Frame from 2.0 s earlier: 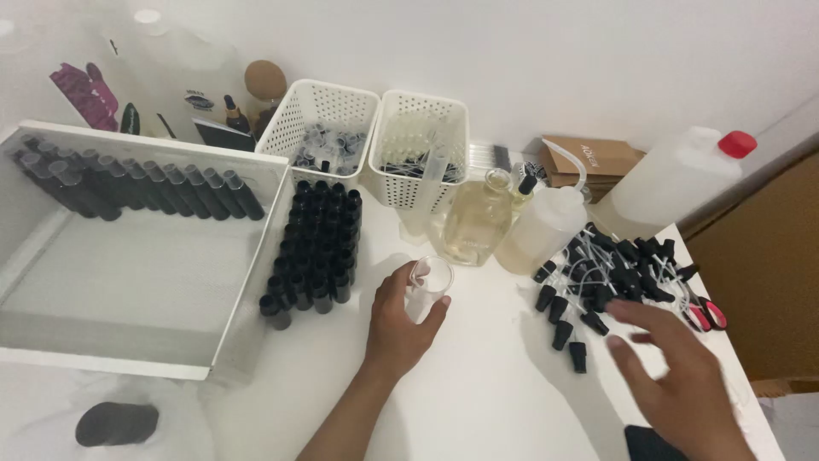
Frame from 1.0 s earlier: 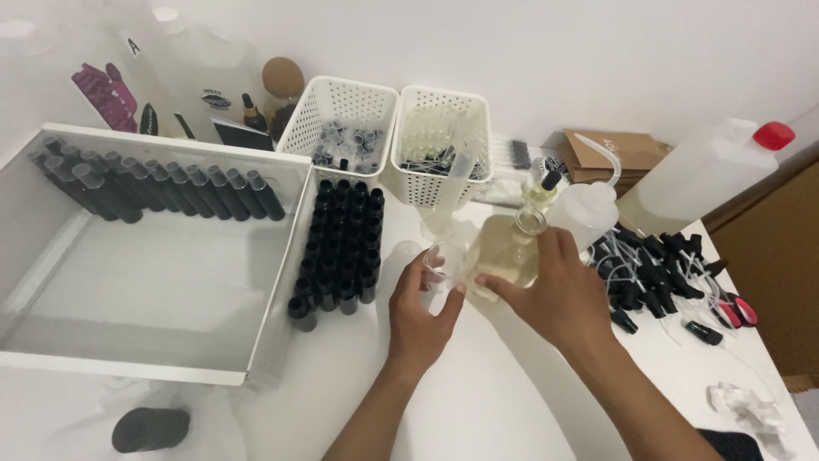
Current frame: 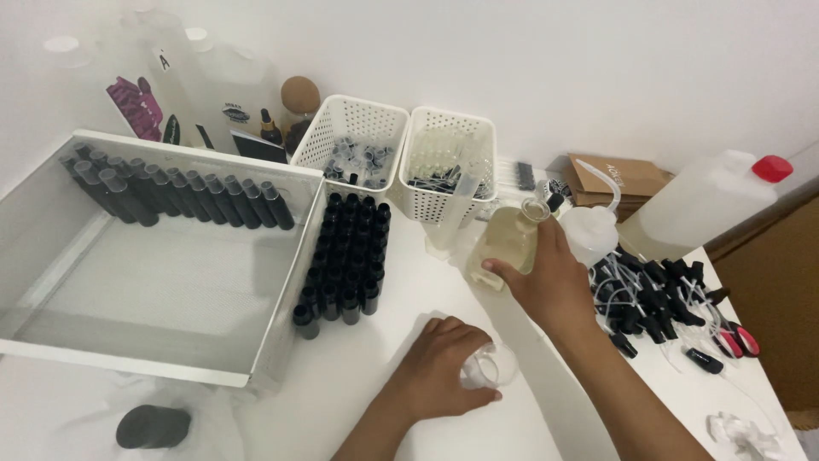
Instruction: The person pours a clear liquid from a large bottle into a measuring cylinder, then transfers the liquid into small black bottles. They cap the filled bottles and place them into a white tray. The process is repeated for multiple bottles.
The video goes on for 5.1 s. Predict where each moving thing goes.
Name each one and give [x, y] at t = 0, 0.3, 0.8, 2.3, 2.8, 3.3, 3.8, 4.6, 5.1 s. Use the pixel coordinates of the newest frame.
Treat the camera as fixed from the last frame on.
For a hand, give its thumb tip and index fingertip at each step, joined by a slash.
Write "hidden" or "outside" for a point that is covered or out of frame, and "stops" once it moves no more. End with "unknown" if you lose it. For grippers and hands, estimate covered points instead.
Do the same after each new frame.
small clear glass beaker: [486, 369] [512, 399] [512, 391] stops
glass bottle of pale yellow liquid: [507, 245] [504, 230] [501, 230] [508, 243] [504, 249] [512, 261] [546, 249] [534, 252] [537, 251]
translucent measuring cylinder: [454, 213] [454, 213] [455, 214] [454, 251] [455, 252] [456, 250] stops
left hand: [494, 401]/[486, 351] [517, 438]/[519, 383] [451, 271]/[431, 240] [438, 295]/[434, 271] stops
right hand: [486, 262]/[532, 225] [484, 250]/[528, 218] [486, 248]/[533, 207] [479, 262]/[541, 230] [472, 264]/[524, 232] [492, 277]/[539, 226] [524, 273]/[549, 195] [515, 280]/[515, 207] [518, 277]/[514, 205]

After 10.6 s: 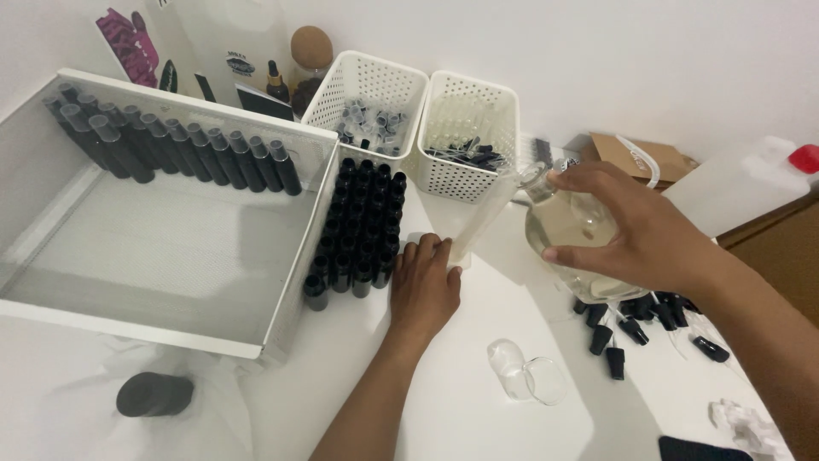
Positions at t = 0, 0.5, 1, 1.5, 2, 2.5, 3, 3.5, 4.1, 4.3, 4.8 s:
glass bottle of pale yellow liquid: [571, 230] [525, 231] [532, 211] stops
plastic squeeze wash bottle with curved spout: hidden [612, 219] [612, 219] [612, 219] [653, 230] [626, 270] [612, 270] stops
right hand: [555, 258]/[552, 179] [502, 250]/[546, 190] [515, 222]/[569, 170] [632, 239]/[679, 230] [629, 248]/[675, 214] [600, 296]/[634, 235] [594, 294]/[626, 242] [601, 290]/[633, 242] stops

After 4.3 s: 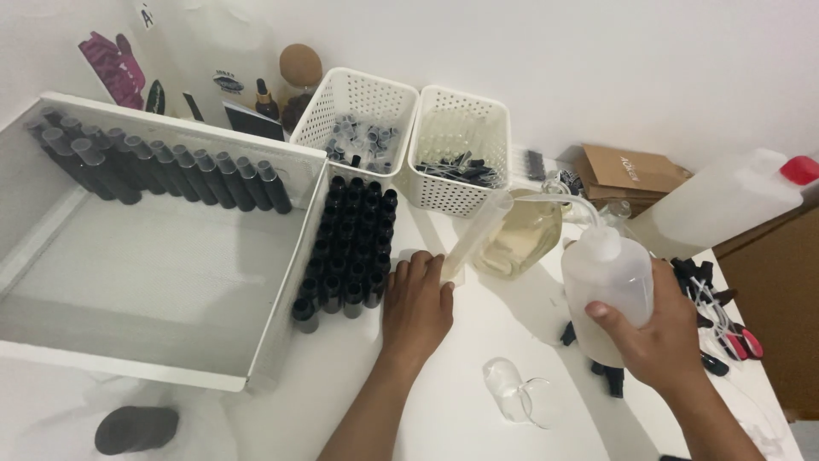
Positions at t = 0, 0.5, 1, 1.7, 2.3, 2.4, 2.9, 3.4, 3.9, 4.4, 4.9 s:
small clear glass beaker: [520, 393] [520, 393] [520, 393] [520, 393] [520, 393] [520, 393] [520, 393] [461, 282] [450, 273] [471, 280] [469, 282]
translucent measuring cylinder: [476, 237] [475, 237] [475, 237] [474, 237] [475, 237] [475, 237] [475, 237] [475, 237] [540, 251] [575, 258] [571, 266]
plastic squeeze wash bottle with curved spout: [607, 293] [606, 293] [607, 295] [646, 267] [603, 243] [618, 230] stops
left hand: [448, 286]/[441, 257] [449, 286]/[441, 258] [449, 286]/[441, 259] [440, 287]/[438, 252] [429, 288]/[435, 248] [429, 285]/[437, 248] [445, 295]/[449, 278] [469, 301]/[439, 259] [468, 292]/[437, 253] [480, 298]/[452, 261] [480, 297]/[453, 262]
right hand: [598, 306]/[627, 259] [597, 305]/[625, 260] [599, 306]/[625, 259] [639, 281]/[668, 238] [564, 255]/[612, 219] [583, 260]/[665, 222] [521, 400]/[520, 354] [525, 231]/[525, 202] [561, 226]/[547, 201] [583, 254]/[548, 245] [561, 258]/[547, 263]

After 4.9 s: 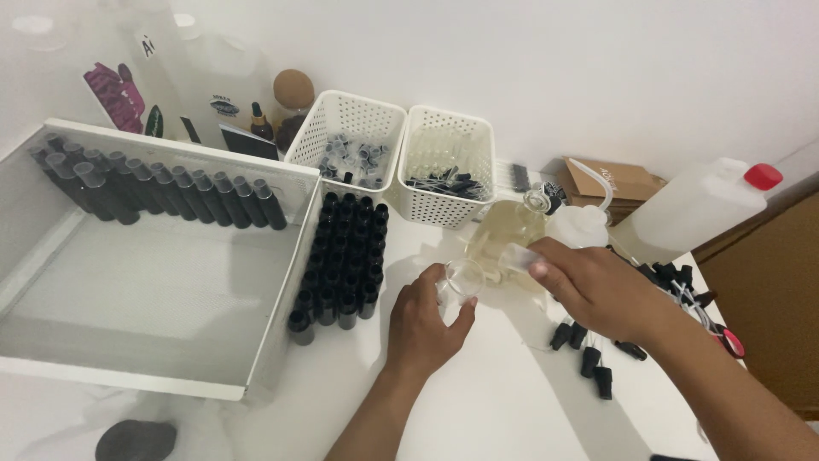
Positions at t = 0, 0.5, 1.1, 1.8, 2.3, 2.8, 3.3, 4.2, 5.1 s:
translucent measuring cylinder: [553, 271] [559, 270] [564, 270] [565, 268] [569, 261] stops
right hand: [542, 263]/[530, 270] [530, 261]/[528, 270] [531, 256]/[527, 265] [527, 255]/[528, 267] [530, 257]/[529, 256] [532, 254]/[531, 254] [531, 251]/[533, 256] [528, 252]/[532, 255] [511, 261]/[523, 256]

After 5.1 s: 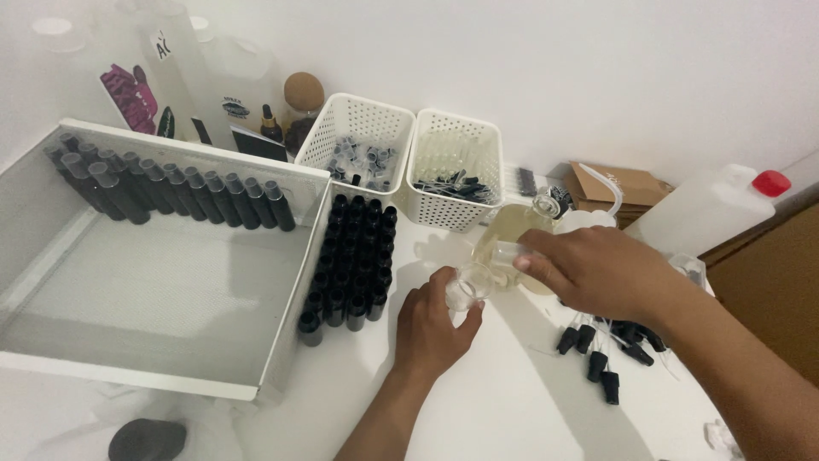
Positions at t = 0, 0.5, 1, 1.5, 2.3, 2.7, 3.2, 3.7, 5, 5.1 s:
small clear glass beaker: [466, 289] [461, 292] [442, 286] [446, 286] [472, 294] [490, 302] [497, 290] [493, 296] [477, 272] [479, 268]
translucent measuring cylinder: [576, 262] [575, 278] [523, 252] [475, 225] [482, 215] stops
small black bottle: [310, 329] [310, 329] [310, 329] [310, 329] [310, 329] [310, 329] [310, 329] [316, 339] [428, 316] [428, 315]
left hand: [475, 306]/[454, 275] [471, 304]/[455, 270] [462, 302]/[426, 267] [465, 300]/[430, 267] [485, 311]/[454, 275] [501, 331]/[469, 278] [388, 320]/[372, 301] [307, 343]/[307, 341] [435, 319]/[422, 293] [433, 317]/[421, 291]
right hand: [522, 264]/[532, 260] [510, 287]/[511, 279] [523, 222]/[502, 234] [482, 215]/[492, 186] [530, 328]/[530, 295] [479, 318]/[486, 282] [496, 307]/[509, 272] [486, 315]/[503, 277] [471, 294]/[481, 251] [474, 290]/[483, 248]

